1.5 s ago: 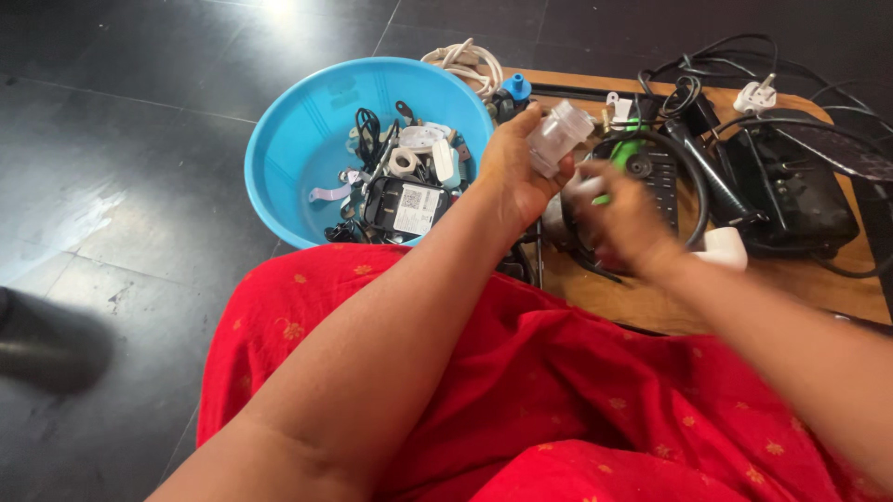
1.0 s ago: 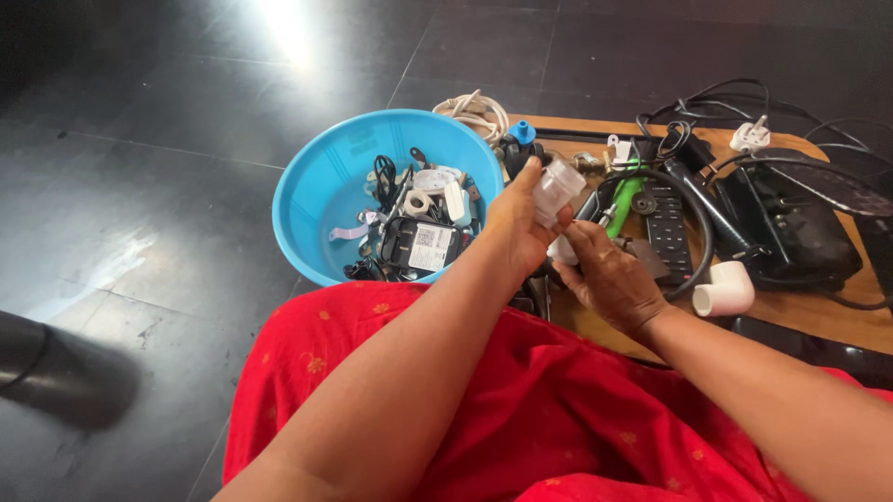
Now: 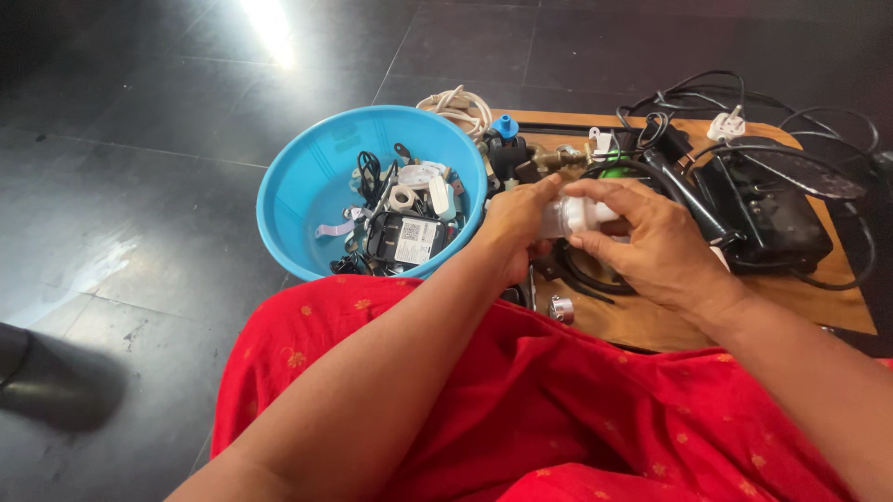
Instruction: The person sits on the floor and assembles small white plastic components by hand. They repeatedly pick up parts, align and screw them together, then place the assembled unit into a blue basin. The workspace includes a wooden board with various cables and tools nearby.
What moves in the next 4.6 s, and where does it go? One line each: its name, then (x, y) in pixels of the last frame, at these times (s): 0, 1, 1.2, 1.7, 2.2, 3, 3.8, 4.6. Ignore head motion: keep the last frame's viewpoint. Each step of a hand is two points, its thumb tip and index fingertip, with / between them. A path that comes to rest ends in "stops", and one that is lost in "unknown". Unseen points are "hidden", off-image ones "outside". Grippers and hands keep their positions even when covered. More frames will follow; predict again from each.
clear plastic filter housing: (557, 218) (572, 219) (567, 215) (562, 222) (555, 231) (581, 267) (565, 229) (563, 224)
white plastic cap with spout: (585, 213) (601, 219) (592, 213) (583, 222) (577, 235) (591, 292) (576, 244) (575, 228)
left hand: (553, 175)/(560, 193) (565, 169)/(563, 195) (558, 168)/(563, 192) (562, 177)/(570, 205) (556, 185)/(564, 205) (609, 211)/(591, 223) (574, 194)/(559, 197) (560, 182)/(538, 186)
right hand: (575, 239)/(568, 188) (625, 171)/(585, 237) (593, 210)/(586, 212) (554, 239)/(576, 196) (562, 266)/(583, 195) (601, 270)/(579, 300) (548, 264)/(586, 223) (549, 259)/(592, 209)

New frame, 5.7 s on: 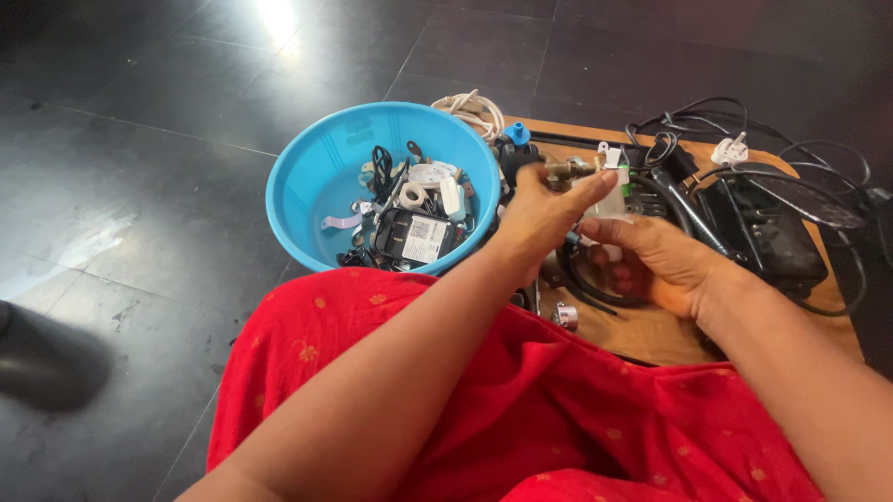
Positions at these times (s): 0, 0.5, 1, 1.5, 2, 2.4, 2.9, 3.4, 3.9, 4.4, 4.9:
clear plastic filter housing: (603, 199) (508, 181) (546, 201) (597, 239) (570, 217) (574, 173) (597, 172) (599, 191) (596, 198) (596, 204) (595, 211)
white plastic cap with spout: (604, 233) (532, 211) (550, 237) (573, 271) (557, 253) (542, 192) (563, 196) (569, 228) (560, 209) stops
chrome tap adapter ring: (565, 317) (588, 277) (612, 236) (636, 194) (647, 208) (738, 152) (689, 184) (633, 174) (648, 197) (640, 202) (636, 208)
left hand: (604, 171)/(561, 169) (532, 175)/(528, 177) (568, 218)/(556, 208) (598, 257)/(596, 228) (593, 215)/(580, 204) (586, 203)/(577, 149) (597, 199)/(593, 160) (604, 213)/(595, 185) (605, 216)/(599, 185) (601, 229)/(599, 187) (600, 240)/(603, 198)
right hand: (587, 230)/(596, 243) (545, 332)/(550, 301) (586, 283)/(588, 274) (633, 185)/(623, 168) (644, 182)/(631, 181) (757, 157)/(740, 109) (670, 196)/(671, 164) (638, 180)/(625, 159) (648, 219)/(656, 170) (640, 218)/(634, 177) (642, 219)/(633, 196)

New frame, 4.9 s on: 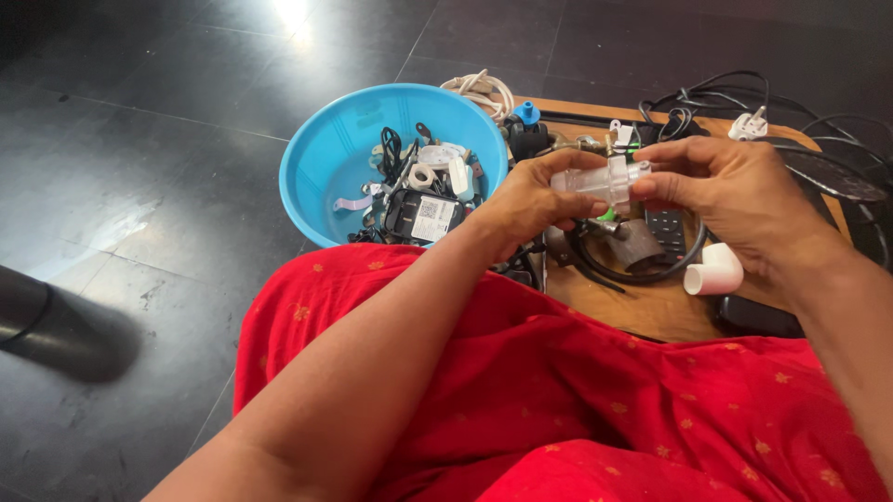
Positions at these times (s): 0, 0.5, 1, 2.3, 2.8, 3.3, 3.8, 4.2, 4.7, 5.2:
clear plastic filter housing: (600, 181) (608, 180) (602, 203) (582, 213) (581, 212) (585, 214) (590, 215) (584, 209) (578, 199) (580, 211)
white plastic cap with spout: (567, 184) (573, 184) (566, 208) (547, 229) (546, 224) (552, 229) (560, 227) (551, 221) (544, 216) (547, 223)
chrome tap adapter ring: (639, 174) (645, 171) (632, 195) (617, 193) (616, 190) (606, 197) (610, 195) (613, 193) (620, 183) (622, 197)
left hand: (605, 210)/(609, 169) (606, 201)/(606, 170) (602, 218)/(604, 193) (575, 193)/(582, 219) (573, 184)/(583, 216) (586, 191)/(592, 214) (589, 193)/(590, 220) (574, 173)/(583, 213) (561, 163)/(584, 220) (567, 172)/(583, 229)
right hand: (647, 187)/(639, 165) (642, 187)/(625, 152) (632, 170)/(629, 216) (623, 204)/(603, 180) (626, 209)/(602, 173) (615, 187)/(619, 220) (615, 179)/(609, 225) (618, 179)/(602, 207) (628, 208)/(599, 166) (629, 213)/(610, 190)

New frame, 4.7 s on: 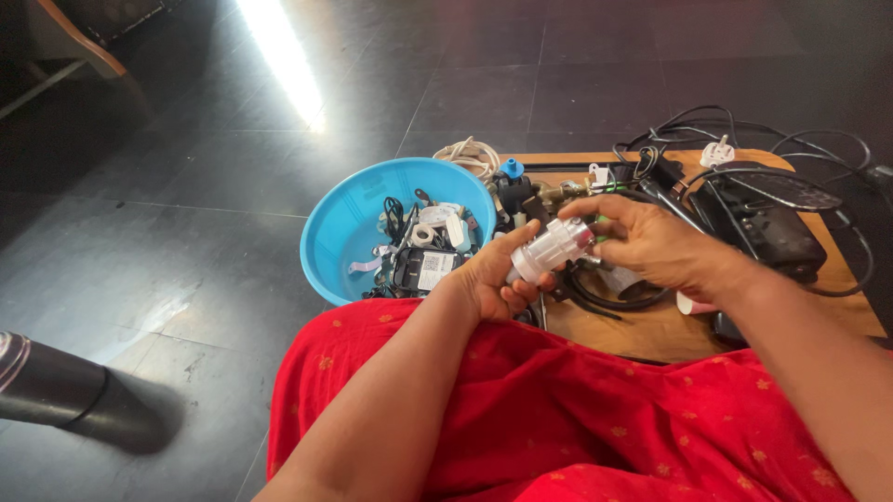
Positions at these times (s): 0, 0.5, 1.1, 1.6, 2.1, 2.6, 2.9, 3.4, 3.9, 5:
clear plastic filter housing: (553, 247) (557, 257) (559, 257) (557, 258) (558, 262) (556, 263) (563, 256) (558, 253) (571, 265) (585, 279)
white plastic cap with spout: (525, 265) (529, 271) (529, 272) (528, 272) (531, 275) (530, 276) (536, 270) (532, 268) (544, 277) (559, 321)
chrome tap adapter ring: (579, 231) (585, 243) (583, 240) (583, 246) (586, 246) (582, 246) (587, 250) (580, 233) hidden hidden
left hand: (533, 217)/(561, 264) (540, 224)/(561, 272) (540, 226)/(561, 271) (540, 229)/(562, 272) (545, 231)/(566, 271) (546, 234)/(565, 271) (544, 228)/(557, 258) (542, 230)/(562, 260) (554, 240)/(568, 271) (592, 312)/(592, 297)
right hand: (589, 252)/(561, 219) (592, 256)/(575, 237) (581, 236)/(584, 253) (580, 231)/(593, 256) (583, 261)/(569, 237) (582, 244)/(579, 254) (586, 232)/(586, 258) (574, 231)/(581, 217) (595, 225)/(599, 250) (574, 243)/(584, 253)

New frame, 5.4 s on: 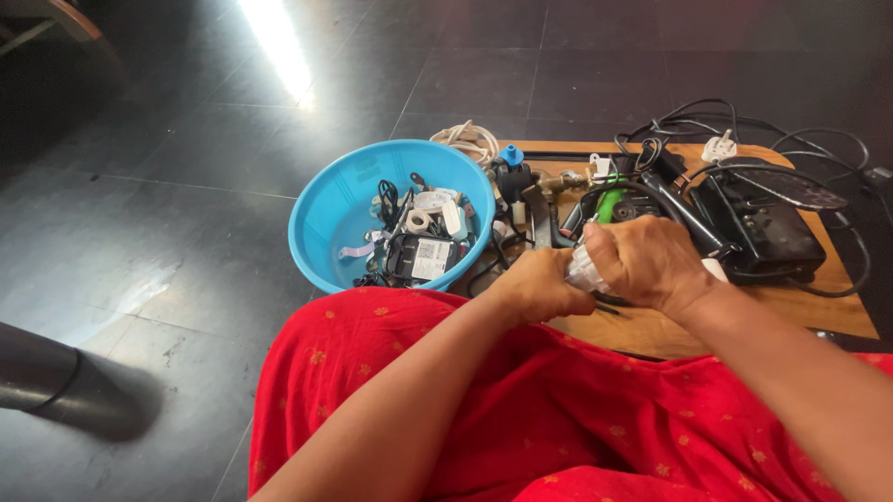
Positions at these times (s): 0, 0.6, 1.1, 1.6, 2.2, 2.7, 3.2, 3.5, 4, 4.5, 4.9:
clear plastic filter housing: (583, 271) (561, 244) (559, 243) (557, 245) (559, 244) (566, 250) (574, 263) (574, 265) (575, 265) (583, 265) (581, 244)
white plastic cap with spout: hidden hidden hidden hidden hidden hidden hidden hidden hidden (568, 300) (568, 282)
chrome tap adapter ring: hidden (575, 230) (574, 231) (571, 233) (573, 234) (577, 237) (587, 252) (587, 256) (586, 251) (591, 250) (588, 224)
left hand: (588, 308)/(579, 285) (577, 274)/(552, 255) (570, 272)/(545, 256) (570, 275)/(545, 268) (571, 273)/(548, 271) (579, 279)/(552, 261) (586, 291)/(560, 273) (585, 296)/(557, 274) (582, 295)/(558, 274) (598, 290)/(576, 285) (593, 250)/(597, 253)
right hand: (590, 229)/(599, 254) (591, 212)/(599, 227) (579, 232)/(588, 245) (578, 234)/(595, 233) (581, 235)/(593, 221) (579, 234)/(587, 221) (598, 246)/(587, 239) (588, 245)/(590, 236) (586, 247)/(588, 232) (601, 242)/(599, 236) (599, 221)/(597, 211)

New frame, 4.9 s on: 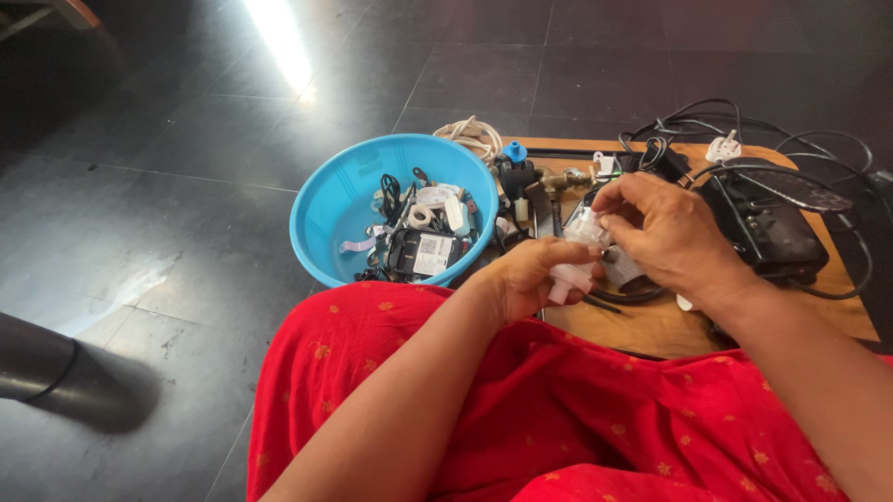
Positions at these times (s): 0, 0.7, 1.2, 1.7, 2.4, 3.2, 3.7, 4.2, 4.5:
left hand: (595, 247)/(598, 250) (604, 264)/(605, 249) stops

